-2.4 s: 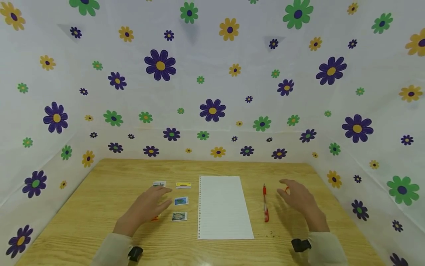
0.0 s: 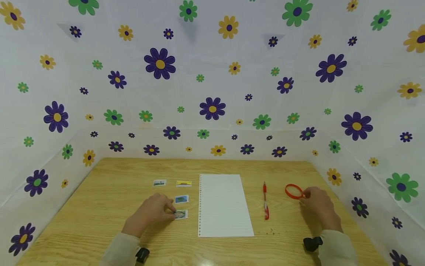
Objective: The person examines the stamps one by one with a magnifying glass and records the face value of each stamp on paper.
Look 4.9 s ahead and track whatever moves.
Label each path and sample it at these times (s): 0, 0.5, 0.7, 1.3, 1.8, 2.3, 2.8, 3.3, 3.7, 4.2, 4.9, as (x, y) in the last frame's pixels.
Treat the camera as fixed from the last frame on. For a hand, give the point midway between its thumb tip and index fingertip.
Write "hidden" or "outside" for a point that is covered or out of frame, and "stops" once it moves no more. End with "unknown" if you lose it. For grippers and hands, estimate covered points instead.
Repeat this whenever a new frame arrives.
red magnifying glass: (301, 197) (299, 196) (300, 196) (296, 192) (287, 191) (276, 190) (259, 192) (242, 193) (230, 194) (222, 197) (215, 197)
right hand: (302, 195) (304, 199) (304, 200) (302, 193) (291, 190) (280, 190) (264, 189) (248, 189) (238, 191) (228, 193) (221, 196)

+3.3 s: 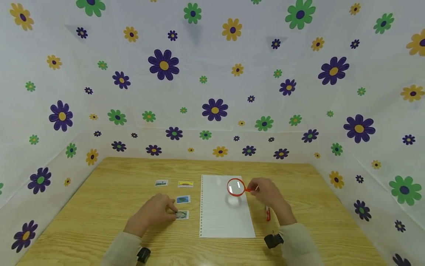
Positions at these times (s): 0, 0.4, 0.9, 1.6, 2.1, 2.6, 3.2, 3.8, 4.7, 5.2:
red magnifying glass: (244, 190) (234, 191) (225, 193) (216, 196) (212, 199) (205, 203) (201, 207) (200, 210) stops
right hand: (250, 190) (239, 191) (230, 193) (223, 196) (218, 199) (212, 202) (209, 206) (207, 208) stops

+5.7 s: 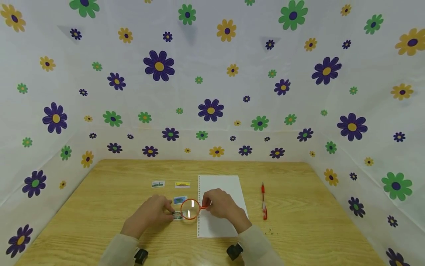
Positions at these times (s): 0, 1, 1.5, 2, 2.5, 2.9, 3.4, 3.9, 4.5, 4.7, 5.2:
red magnifying glass: (200, 208) (240, 192) (261, 190) (282, 190) (289, 193) (293, 196) (295, 199) (296, 200) (296, 202) stops
right hand: (208, 206) (246, 193) (265, 192) (285, 191) (293, 194) (297, 197) (298, 201) stops

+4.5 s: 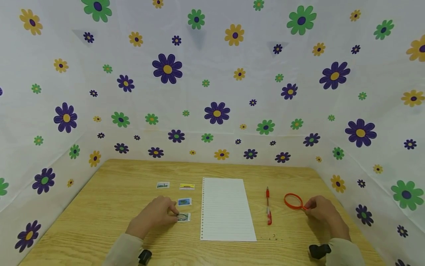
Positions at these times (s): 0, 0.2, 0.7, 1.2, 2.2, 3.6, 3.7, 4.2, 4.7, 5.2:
red ballpoint pen: (268, 206) (268, 206) (268, 206) (268, 206) (268, 204) (264, 186) (262, 183) (259, 171) (250, 170) (242, 172)
left hand: (181, 216) (181, 216) (182, 215) (192, 202) (206, 201) stops
right hand: (305, 208) (305, 209) (305, 208) (287, 194) (266, 194) (262, 187) (261, 185) (253, 181) (243, 179) (232, 181)

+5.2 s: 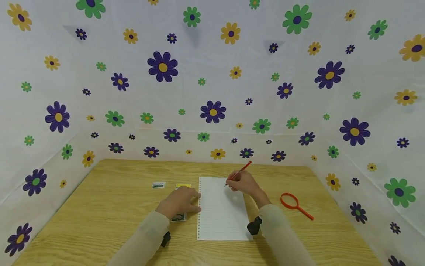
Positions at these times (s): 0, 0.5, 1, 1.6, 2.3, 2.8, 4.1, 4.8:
red ballpoint pen: (238, 173) (229, 174) (227, 176) (223, 177) stops
right hand: (228, 180) (218, 180) (215, 183) (212, 182) (211, 184) stops

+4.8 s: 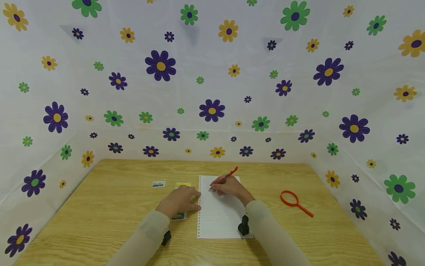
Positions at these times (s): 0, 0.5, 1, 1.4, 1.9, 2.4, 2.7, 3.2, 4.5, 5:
red ballpoint pen: (224, 178) (225, 178) (224, 179) (227, 177) (226, 178) (228, 179) (228, 179) (229, 179) (234, 177) (241, 179)
right hand: (213, 185) (214, 185) (213, 186) (215, 185) (215, 185) (217, 185) (217, 185) (217, 186) (224, 181) (235, 182)

